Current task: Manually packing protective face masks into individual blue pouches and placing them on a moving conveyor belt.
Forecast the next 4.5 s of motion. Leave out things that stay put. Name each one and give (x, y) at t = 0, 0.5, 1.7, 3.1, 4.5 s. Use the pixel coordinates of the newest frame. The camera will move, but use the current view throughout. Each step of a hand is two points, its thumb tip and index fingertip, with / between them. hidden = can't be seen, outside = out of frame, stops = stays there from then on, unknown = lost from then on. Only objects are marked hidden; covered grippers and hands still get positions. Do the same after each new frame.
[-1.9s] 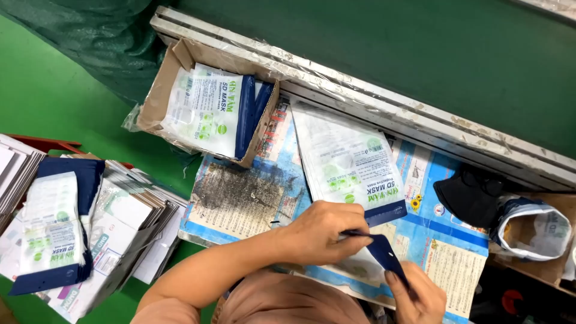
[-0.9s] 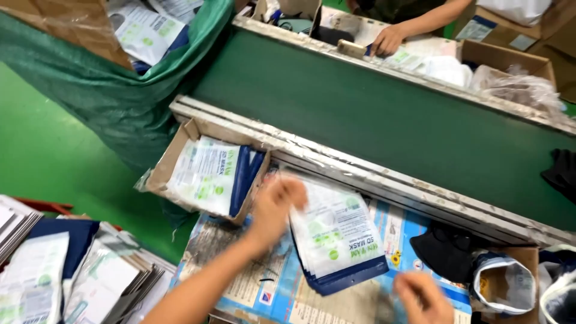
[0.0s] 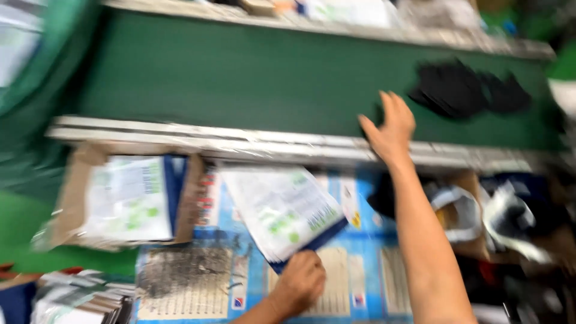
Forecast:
stack of black face masks: (448, 89) (443, 76) (313, 294) (329, 318) (363, 247)
left hand: (322, 284)/(321, 278) (323, 274)/(321, 270) (300, 295)/(305, 257) outside/(327, 291) (321, 253)/(327, 235)
right hand: (363, 119)/(383, 93) (412, 93)/(448, 66) (319, 300)/(318, 263) (332, 322)/(326, 282) (345, 262)/(345, 247)

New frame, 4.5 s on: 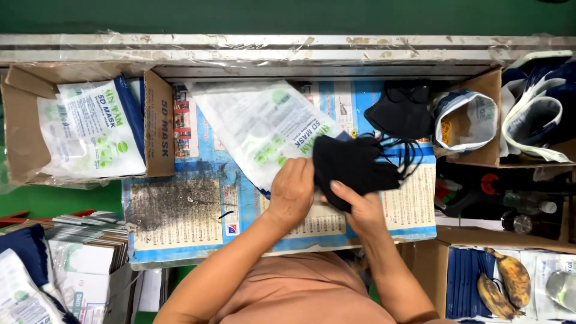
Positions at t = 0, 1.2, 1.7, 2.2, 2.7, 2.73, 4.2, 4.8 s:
white and blue mask pouch: (268, 133) (303, 209) (323, 218) (319, 218) (326, 222) (325, 222) hidden hidden
left hand: (309, 178)/(313, 158) (340, 241)/(348, 219) (319, 211)/(312, 204) (307, 201)/(300, 194) (301, 183)/(297, 177) (299, 182)/(298, 176) (315, 213)/(314, 211) (318, 211)/(316, 210)
right hand: (335, 185)/(335, 171) (330, 215)/(322, 210) (341, 210)/(338, 197) (336, 222)/(335, 217) (385, 210)/(380, 204) (386, 208)/(380, 202) (346, 12)/outside (348, 10)/outside

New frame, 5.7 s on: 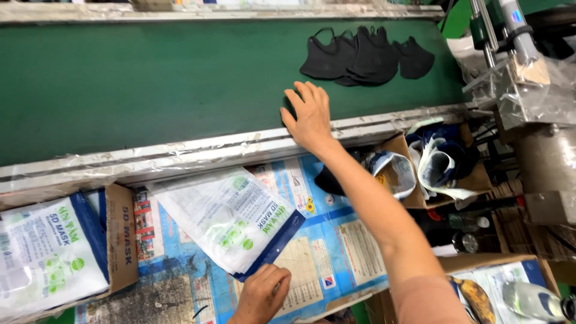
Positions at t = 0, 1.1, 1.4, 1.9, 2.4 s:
stack of black face masks: (351, 59) (356, 52) (340, 56) (264, 283) (290, 292)
left hand: (287, 279)/(285, 276) (287, 278)/(285, 276) (284, 280)/(282, 277) (251, 303)/(247, 279) outside/(252, 287)
right hand: (284, 112)/(289, 91) (326, 82)/(347, 53) (346, 78)/(342, 64) (293, 287)/(286, 249) (313, 314)/(306, 276)

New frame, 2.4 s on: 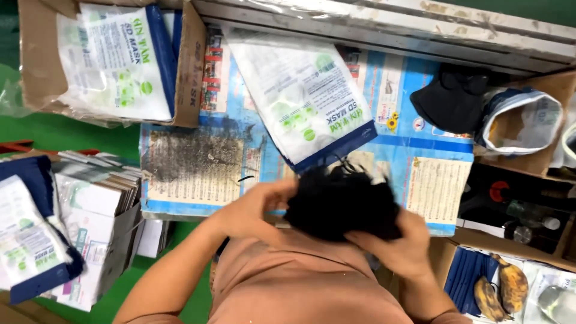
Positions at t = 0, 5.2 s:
white and blue mask pouch: (304, 99) (315, 170)
left hand: (288, 232)/(305, 184) (318, 183)/(311, 173)

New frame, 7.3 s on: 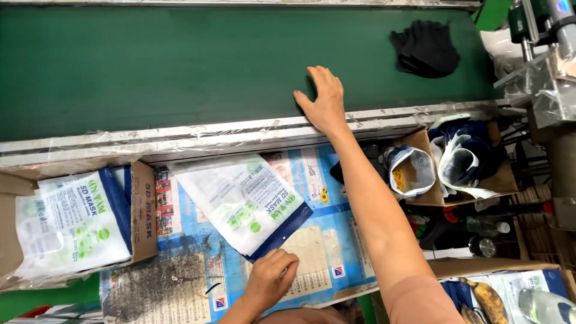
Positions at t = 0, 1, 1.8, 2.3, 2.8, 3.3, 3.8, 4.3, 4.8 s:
stack of black face masks: (425, 50) (387, 42) (269, 278) (281, 272) (307, 309) (329, 230) (322, 234) (306, 258) (336, 257)
white and blue mask pouch: (243, 202) (243, 202) (243, 202) (243, 202) (243, 202) (239, 197) (239, 192) (242, 221) (262, 225)
left hand: (296, 264)/(295, 263) (293, 261)/(292, 260) (267, 291)/(261, 270) outside/(273, 286) (293, 300)/(305, 278) (283, 244)/(276, 233) (277, 229)/(276, 228) (265, 240)/(263, 236) (288, 269)/(282, 259)
right hand: (297, 93)/(310, 68) (378, 66)/(382, 45) (281, 295)/(275, 246) (305, 292)/(298, 268) (309, 298)/(296, 260) (316, 240)/(310, 234) (310, 244)/(306, 230) (297, 249)/(296, 230) (303, 251)/(303, 241)

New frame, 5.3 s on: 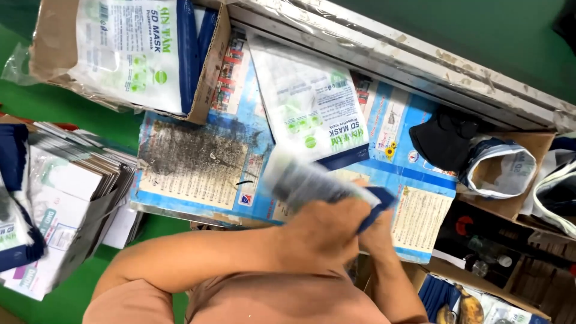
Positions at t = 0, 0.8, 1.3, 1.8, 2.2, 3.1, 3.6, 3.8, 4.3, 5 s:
white and blue mask pouch: (326, 189) (348, 238) (315, 228) hidden hidden hidden hidden hidden hidden hidden
left hand: (356, 235)/(359, 219) (355, 226)/(347, 221) (333, 182)/(334, 170) (146, 8)/(143, 5) (270, 228)/(269, 190) (331, 206)/(336, 197) (332, 198)/(334, 194) stops
right hand: (347, 208)/(347, 193) (360, 216)/(364, 205) unknown

